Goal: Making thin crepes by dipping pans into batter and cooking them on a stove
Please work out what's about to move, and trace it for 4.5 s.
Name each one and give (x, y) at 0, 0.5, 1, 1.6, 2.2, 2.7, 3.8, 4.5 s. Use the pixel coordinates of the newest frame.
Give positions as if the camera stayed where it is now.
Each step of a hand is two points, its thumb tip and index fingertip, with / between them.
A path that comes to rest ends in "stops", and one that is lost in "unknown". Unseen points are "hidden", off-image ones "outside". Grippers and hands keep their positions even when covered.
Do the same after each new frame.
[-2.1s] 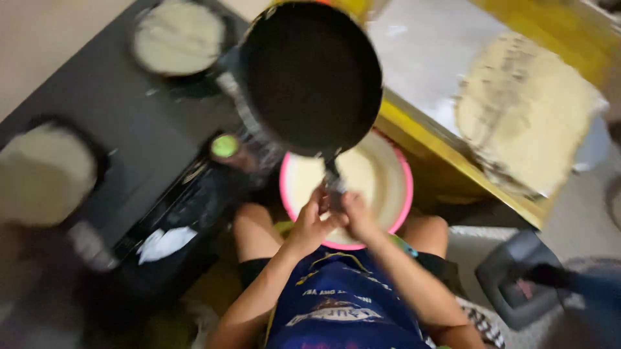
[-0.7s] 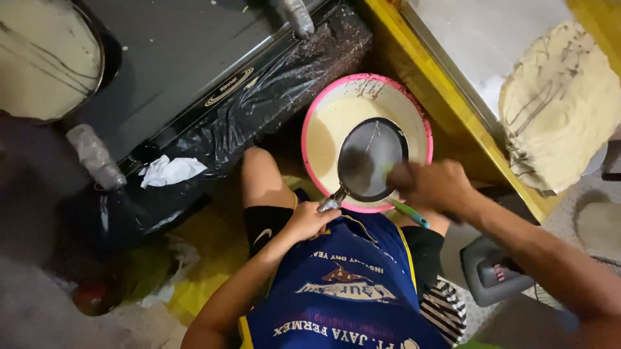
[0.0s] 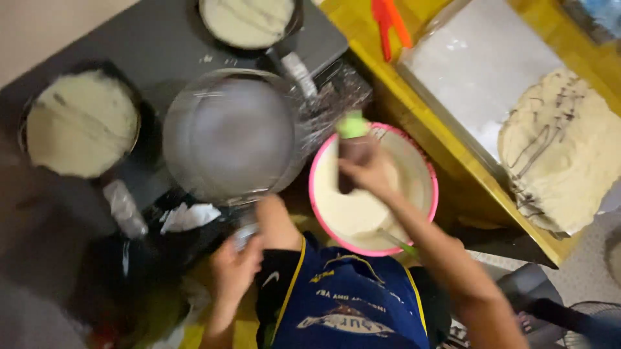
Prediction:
black frying pan with wrapped handle: (233, 138) (258, 148) (366, 176) (361, 169) (353, 164) (390, 165) (414, 198) (380, 190)
chocolate squeeze bottle with green cap: (353, 155) (299, 150) (253, 146) stops
ladle with green handle: (396, 242) (402, 222) (405, 210) (406, 198) (415, 170) (409, 190) (435, 193) (398, 241)
left hand: (257, 241)/(255, 238) (277, 260)/(271, 250) (330, 226)/(307, 229) (325, 208)/(314, 220) (318, 212)/(319, 230) (355, 211)/(351, 228) (364, 250)/(352, 256) (314, 229)/(304, 218)
right hand: (343, 165)/(357, 137) (336, 197)/(343, 182) (432, 233)/(434, 231) (452, 243)/(449, 219) (461, 214)/(453, 194) (460, 238)/(450, 216) (478, 245)/(471, 225) (422, 262)/(420, 258)

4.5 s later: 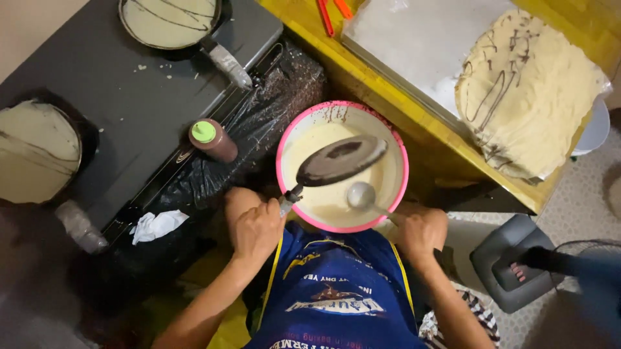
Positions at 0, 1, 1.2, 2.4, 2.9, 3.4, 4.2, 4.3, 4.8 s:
black frying pan with wrapped handle: (342, 161) (318, 171) (298, 158) (28, 175) (27, 153) stops
black frying pan with wrapped handle: (33, 153) (33, 153) (36, 161) (514, 115) (520, 101) (366, 69) (155, 182) (180, 168) (338, 181)
chocolate squeeze bottle with green cap: (213, 141) (213, 141) (213, 141) (213, 141) (213, 141) (213, 141) (222, 139) (248, 116) (367, 169)
ladle with green handle: (382, 210) hidden hidden (372, 218) stops
left hand: (285, 211)/(273, 202) (270, 217)/(269, 217) (242, 214)/(240, 210) (40, 236)/(56, 234) unknown
right hand: (408, 226)/(406, 223) (113, 213)/(137, 215) (43, 225)/(48, 234) (477, 209)/(484, 198) (519, 181)/(541, 163) (400, 176)/(367, 186) (217, 156)/(232, 125) (241, 137)/(254, 122) (369, 197)/(377, 170)

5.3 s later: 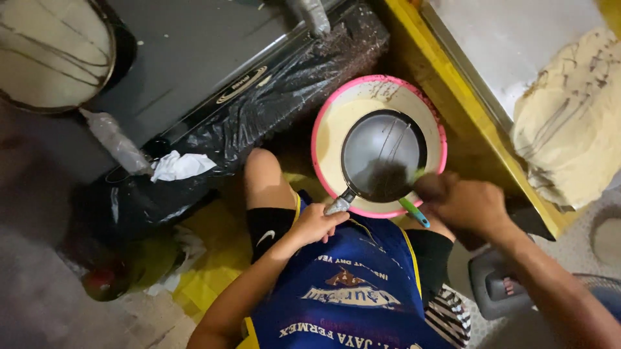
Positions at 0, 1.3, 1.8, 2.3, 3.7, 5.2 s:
black frying pan with wrapped handle: (383, 156) (374, 144) (365, 120) (379, 128) (409, 158) (366, 120)
chocolate squeeze bottle with green cap: (441, 196) (261, 96) stops
ladle with green handle: (408, 207) (394, 182) (428, 168) (419, 166) (428, 162) (423, 217)
left hand: (345, 217)/(334, 227) (334, 195)/(314, 204) (322, 180)/(299, 184) (338, 165)/(325, 177) (367, 189)/(351, 195) (316, 163)/(305, 168)
right hand: (426, 210)/(447, 189) (420, 201)/(419, 198) (464, 193)/(458, 192) (460, 211)/(462, 187) (454, 210)/(461, 189) (418, 198)/(436, 189)

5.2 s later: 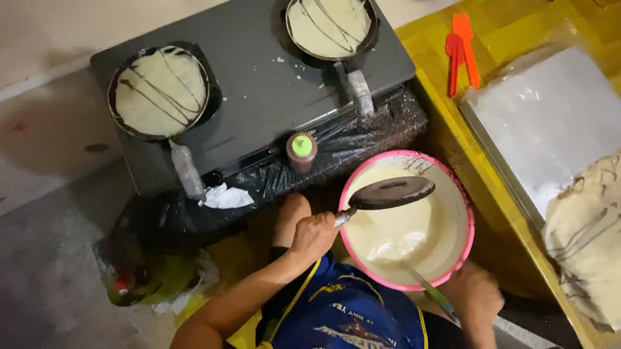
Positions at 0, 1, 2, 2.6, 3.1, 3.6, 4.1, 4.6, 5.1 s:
black frying pan with wrapped handle: (391, 193) (341, 28) (343, 49) stops
black frying pan with wrapped handle: (330, 25) (528, 109) outside (311, 128) (265, 173) (419, 250) (395, 220) (193, 148) (395, 207)
chocolate squeeze bottle with green cap: (301, 152) (301, 152) (301, 152) (333, 161) (360, 169) (461, 290) (467, 254) (320, 160) (326, 159)
ladle with green handle: (425, 285) (425, 285) (425, 285) (425, 285) (425, 285) (425, 285) (425, 285) (425, 285) (434, 272)
left hand: (339, 221)/(328, 224) (343, 86)/(346, 101) (371, 212)/(378, 230) (322, 249)/(322, 237) (275, 263)/(267, 274) (377, 292)/(360, 297) (350, 272)/(344, 281) (256, 270)/(256, 262) (355, 257)/(332, 261)
right hand: (435, 275)/(455, 268) (529, 221)/(509, 205) (571, 329)/(615, 321) (363, 206)/(359, 209) (334, 175)/(363, 150) (441, 294)/(460, 271) (447, 253)/(479, 233) (305, 183)/(333, 146) (454, 290)/(450, 289)

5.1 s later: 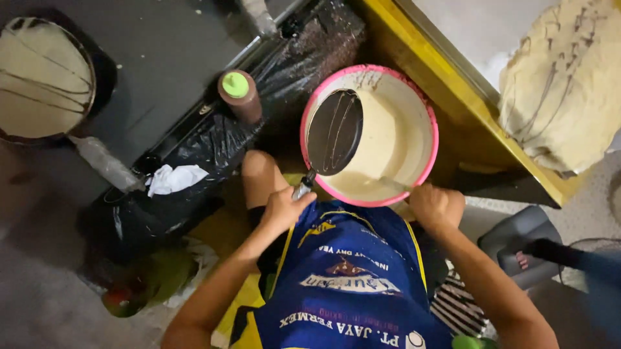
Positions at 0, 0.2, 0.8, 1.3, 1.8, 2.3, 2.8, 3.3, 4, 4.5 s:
black frying pan with wrapped handle: (335, 132) (341, 133) (358, 123) (337, 112) (370, 92) (385, 153) (411, 140) (420, 132) (376, 143) (337, 128)
ladle with green handle: (398, 186) (412, 172) (410, 152) (408, 111) (414, 147) (414, 154) (451, 137) (435, 144) (395, 198) (350, 188)
left hand: (315, 195)/(295, 207) (316, 188)/(296, 195) (322, 161)/(313, 177) (305, 162)/(308, 181) (346, 181)/(342, 186) (356, 180)/(339, 189) (366, 210)/(357, 214) (363, 208)/(357, 208) (308, 179)/(304, 181) (319, 194)/(311, 195)
right hand: (424, 197)/(421, 198) (438, 187)/(437, 189) (447, 189)/(446, 167) (448, 155)/(445, 137) (471, 195)/(463, 176) (442, 197)/(448, 179) (485, 190)/(484, 169) (486, 193)/(485, 174) (412, 214)/(408, 209) (344, 196)/(346, 184)

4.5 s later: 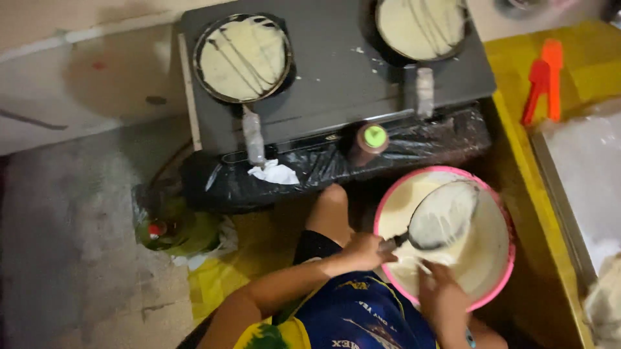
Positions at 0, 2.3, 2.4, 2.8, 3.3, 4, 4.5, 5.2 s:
black frying pan with wrapped handle: (242, 58) outside outside (396, 132) (242, 147) (458, 274) (461, 253) (305, 153)
black frying pan with wrapped handle: (443, 214) hidden hidden (244, 79) stops
chocolate squeeze bottle with green cap: (369, 144) (369, 144) (369, 144) (372, 153) (376, 164) (524, 304) (533, 335) hidden
ladle with green handle: (427, 271) (468, 320) stops
left hand: (389, 258)/(380, 254) (346, 230)/(342, 223) (390, 263)/(387, 250) (431, 283)/(428, 269) (266, 257)/(265, 257) (407, 303)/(387, 307) (407, 292)/(391, 294) (320, 262)/(317, 256)
right hand: (417, 275)/(422, 266) outside outside (428, 260)/(402, 254) (354, 176)/(383, 154) (502, 319)/(525, 310) (509, 333)/(533, 327) (370, 208)/(397, 182)

